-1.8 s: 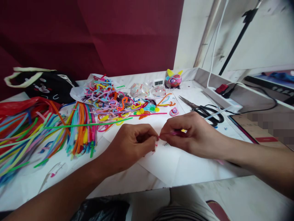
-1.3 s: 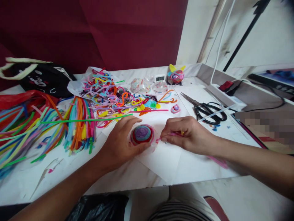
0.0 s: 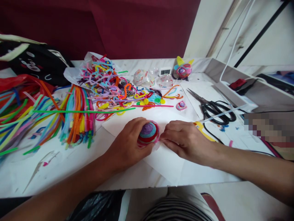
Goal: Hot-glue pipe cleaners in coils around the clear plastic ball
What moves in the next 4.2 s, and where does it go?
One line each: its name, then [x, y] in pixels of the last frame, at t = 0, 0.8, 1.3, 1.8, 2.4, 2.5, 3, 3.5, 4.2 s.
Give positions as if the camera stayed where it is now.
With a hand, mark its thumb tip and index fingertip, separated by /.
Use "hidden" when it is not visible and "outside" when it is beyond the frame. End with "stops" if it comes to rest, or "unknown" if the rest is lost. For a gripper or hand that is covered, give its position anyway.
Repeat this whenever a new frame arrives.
pink pipe cleaner: [158, 141] [161, 138] [163, 131] [159, 131] [158, 130] stops
right hand: [163, 140]/[162, 145] [163, 139]/[162, 143] [163, 134]/[166, 135] [160, 133]/[162, 133] [161, 129]/[160, 131] [161, 127]/[159, 131] [161, 126]/[157, 130] [157, 127]/[158, 128] [156, 128]/[157, 128]

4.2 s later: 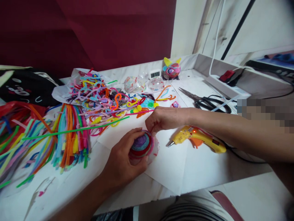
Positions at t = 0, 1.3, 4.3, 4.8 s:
clear plastic ball with colored coils: [143, 146] [137, 138] [137, 131] [137, 131]
pink pipe cleaner: [152, 139] [155, 115] [163, 119] [163, 119]
yellow hot glue gun: [194, 135] [194, 135] [185, 137] [180, 142]
left hand: [144, 155]/[145, 134] [136, 143]/[137, 126] [141, 139]/[139, 121] [140, 138]/[138, 121]
right hand: [151, 135]/[153, 136] [156, 120]/[154, 118] [183, 146]/[183, 140] [179, 151]/[175, 145]

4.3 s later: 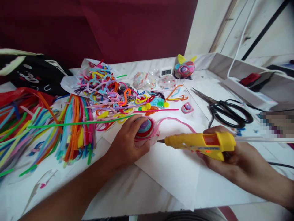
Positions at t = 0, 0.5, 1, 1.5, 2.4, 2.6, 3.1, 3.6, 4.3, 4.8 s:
yellow hot glue gun: [202, 143] [194, 149] [199, 150] [197, 150] [197, 153] [196, 153] [197, 150] [195, 150] [194, 149] [195, 146]
left hand: [150, 139]/[149, 120] [149, 138]/[147, 119] [145, 134]/[141, 115] stops
right hand: [201, 154]/[200, 147] [194, 158]/[192, 152] [199, 161]/[194, 149] [194, 162]/[193, 147] [196, 162]/[192, 149] [196, 163]/[192, 149] [195, 158]/[192, 147] [195, 160]/[191, 149] [194, 158]/[191, 146] unknown

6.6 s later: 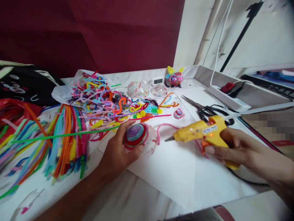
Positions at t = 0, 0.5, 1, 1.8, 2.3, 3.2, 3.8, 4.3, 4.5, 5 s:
pink pipe cleaner: [170, 125] [170, 125] [165, 125] [175, 88] [172, 127] [164, 136] [163, 135] [165, 134] [165, 134] [163, 135]
yellow hot glue gun: [204, 132] [200, 152] [192, 159] stops
left hand: [142, 143]/[136, 123] [142, 144]/[135, 123] [141, 142]/[135, 123] [142, 143]/[136, 123] [141, 144]/[136, 124] [141, 146]/[140, 126] [143, 146]/[140, 127] [144, 146]/[140, 127] [143, 147]/[140, 125] [142, 152]/[138, 125]
right hand: [202, 154]/[214, 153] [200, 146]/[194, 142] [166, 125]/[158, 123] [167, 94]/[170, 99] [169, 133]/[168, 133] [162, 141]/[161, 141] [157, 140]/[159, 139] [156, 140]/[157, 141] [155, 141]/[156, 142] [151, 143]/[155, 143]

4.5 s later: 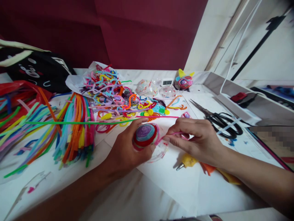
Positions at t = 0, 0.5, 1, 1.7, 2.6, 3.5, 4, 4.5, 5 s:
clear plastic ball with colored coils: [149, 140] [149, 141] [149, 141] [151, 142] [152, 145] [153, 144] [153, 144] [152, 145] [152, 149]
pink pipe cleaner: [176, 134] [173, 135] [173, 133] [172, 137] [173, 145] [171, 137] [168, 136] [169, 131] [172, 130]
left hand: [152, 144]/[150, 122] [150, 148]/[149, 121] [149, 149]/[149, 121] [150, 151]/[151, 124] [155, 155]/[160, 134] [155, 152]/[158, 132] [154, 153]/[159, 133] [151, 155]/[157, 131] [149, 160]/[156, 130]
right hand: [166, 139]/[167, 140] [162, 141]/[166, 141] [163, 141]/[166, 141] [165, 143]/[166, 145] [167, 146]/[170, 150] [169, 140]/[167, 142] [167, 139]/[165, 141] [163, 139]/[168, 139] [165, 140]/[169, 139]

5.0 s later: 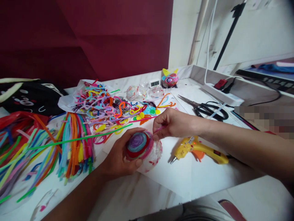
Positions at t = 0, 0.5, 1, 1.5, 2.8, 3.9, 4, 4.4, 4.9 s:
clear plastic ball with colored coils: [142, 150] [142, 152] [143, 154] [142, 152] [159, 89] [162, 73] [162, 72] [162, 74] [158, 81]
pink pipe cleaner: [158, 130] [190, 139] [191, 138] [186, 136] [194, 112] [186, 99] [186, 99] [184, 100] [185, 104]
left hand: [142, 160]/[144, 133] [141, 164]/[141, 130] [136, 167]/[138, 128] [137, 165]/[139, 129] [156, 109]/[129, 47] [159, 71]/[144, 61] [159, 71]/[144, 60] [160, 71]/[145, 59] [155, 85]/[144, 59]
right hand: [152, 140]/[156, 138] [151, 142]/[155, 138] [151, 142]/[155, 137] [150, 139]/[154, 135] [184, 83]/[171, 67] [180, 73]/[176, 61] [180, 73]/[176, 61] [179, 75]/[175, 63] [177, 78]/[171, 65]

